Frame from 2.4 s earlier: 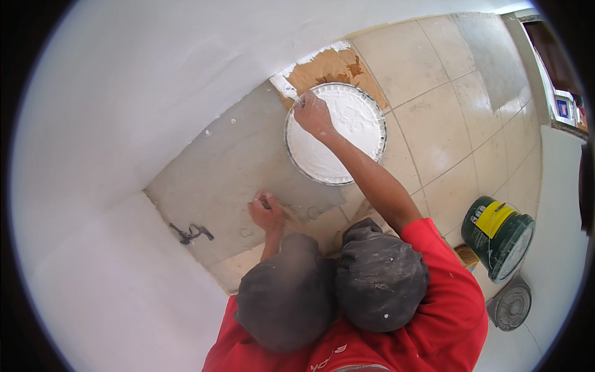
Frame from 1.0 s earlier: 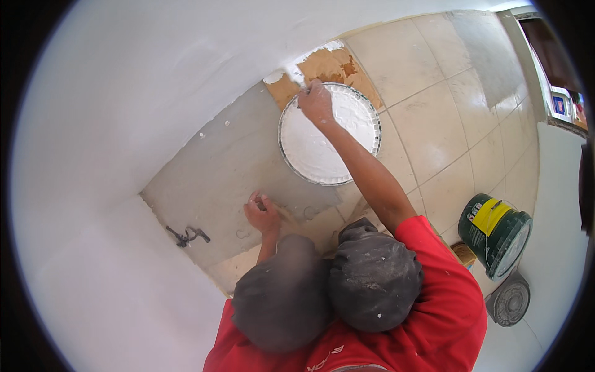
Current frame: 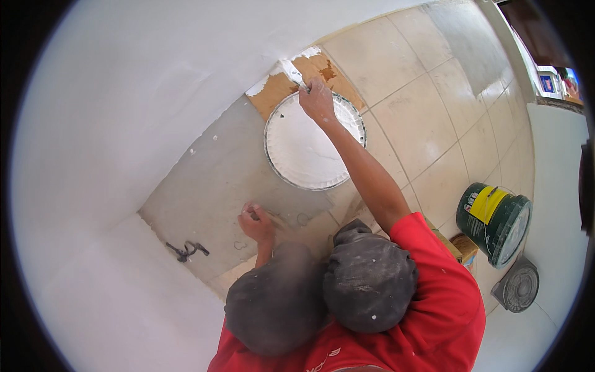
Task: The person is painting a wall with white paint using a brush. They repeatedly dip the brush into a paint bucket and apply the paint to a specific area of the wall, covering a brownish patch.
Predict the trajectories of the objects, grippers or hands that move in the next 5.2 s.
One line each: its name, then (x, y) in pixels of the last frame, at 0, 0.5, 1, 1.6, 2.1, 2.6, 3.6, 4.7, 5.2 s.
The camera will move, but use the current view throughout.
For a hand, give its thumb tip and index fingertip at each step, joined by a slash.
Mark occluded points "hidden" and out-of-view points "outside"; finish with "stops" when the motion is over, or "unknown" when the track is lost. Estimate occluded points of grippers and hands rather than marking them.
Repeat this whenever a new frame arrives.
paintbrush: (296, 76) (297, 76) (324, 63) (325, 70) (323, 66) (322, 60) (292, 76) (375, 80) (365, 68)
left hand: (257, 207)/(249, 203) (257, 207)/(249, 204) (258, 206)/(249, 202) (257, 207)/(249, 203) (257, 207)/(251, 203) (256, 208)/(248, 205) (258, 204)/(251, 202) (258, 151)/(259, 152) (256, 134)/(255, 139)
right hand: (301, 88)/(309, 89) (305, 85)/(312, 83) (326, 75)/(332, 75) (331, 82)/(336, 81) (330, 77)/(334, 74) (324, 70)/(331, 70) (298, 88)/(305, 86) (373, 104)/(376, 102) (355, 92)/(362, 90)

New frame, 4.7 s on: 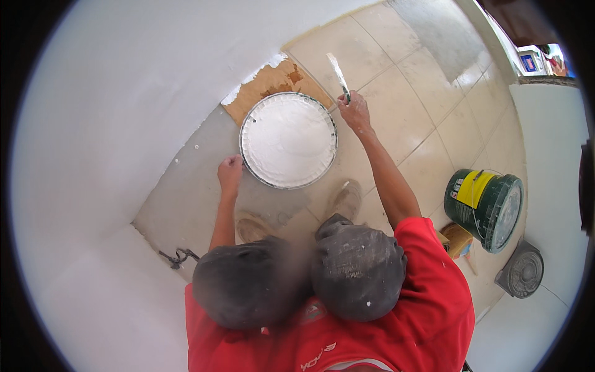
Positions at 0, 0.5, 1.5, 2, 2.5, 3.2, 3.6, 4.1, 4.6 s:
paintbrush: (340, 78) (331, 68) (335, 71) (339, 68) (343, 67) (342, 66) stops
left hand: (237, 156)/(239, 158) (235, 140)/(234, 146) (237, 139)/(236, 145) (239, 124)/(237, 130) (243, 122)/(241, 127) (248, 119)/(245, 124) (247, 119)/(245, 123) (250, 117)/(249, 121) (251, 117)/(251, 121)
right hand: (341, 101)/(344, 99) (324, 92)/(330, 90) (328, 96)/(335, 95) (329, 93)/(335, 92) (330, 93)/(338, 92) (330, 89)/(339, 89) (330, 88)/(338, 89) (332, 84)/(341, 85) (332, 81)/(340, 83)

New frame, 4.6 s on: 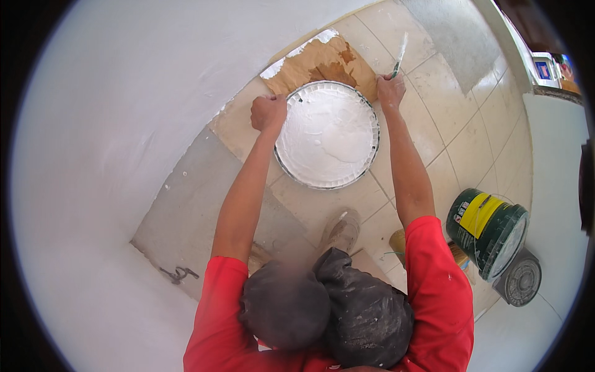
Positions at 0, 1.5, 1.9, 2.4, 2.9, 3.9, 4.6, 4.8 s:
paintbrush: (400, 59) (399, 117) (413, 118) (416, 105) (407, 105) (403, 71) (394, 81) (389, 94)
left hand: (280, 98)/(276, 102) (260, 148)/(263, 150) (279, 143)/(284, 147) (274, 154)/(277, 155) (253, 187)/(256, 189) (267, 99)/(269, 107) (268, 96)/(262, 103) (271, 97)/(266, 100)
right hand: (382, 76)/(389, 80) (381, 134)/(387, 140) (388, 130)/(392, 138) (394, 118)/(397, 124) (390, 118)/(392, 125) (383, 88)/(389, 93) (408, 97)/(412, 95) (412, 106)/(412, 103)

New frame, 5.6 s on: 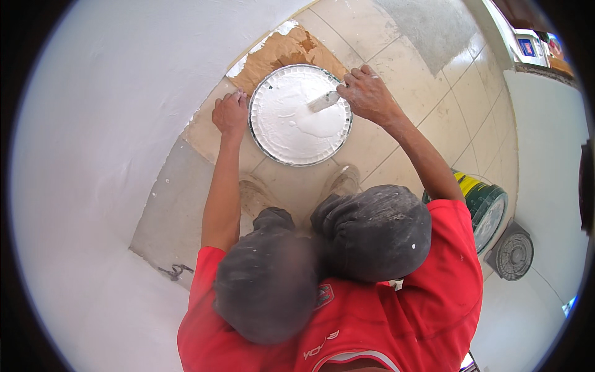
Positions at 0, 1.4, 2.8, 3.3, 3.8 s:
paintbrush: (330, 99) (340, 93) (257, 72) (247, 77) (273, 54)
right hand: (350, 93)/(348, 94) (355, 102)/(356, 99) (278, 80)/(282, 78) (266, 84)/(270, 81) (283, 68)/(289, 66)

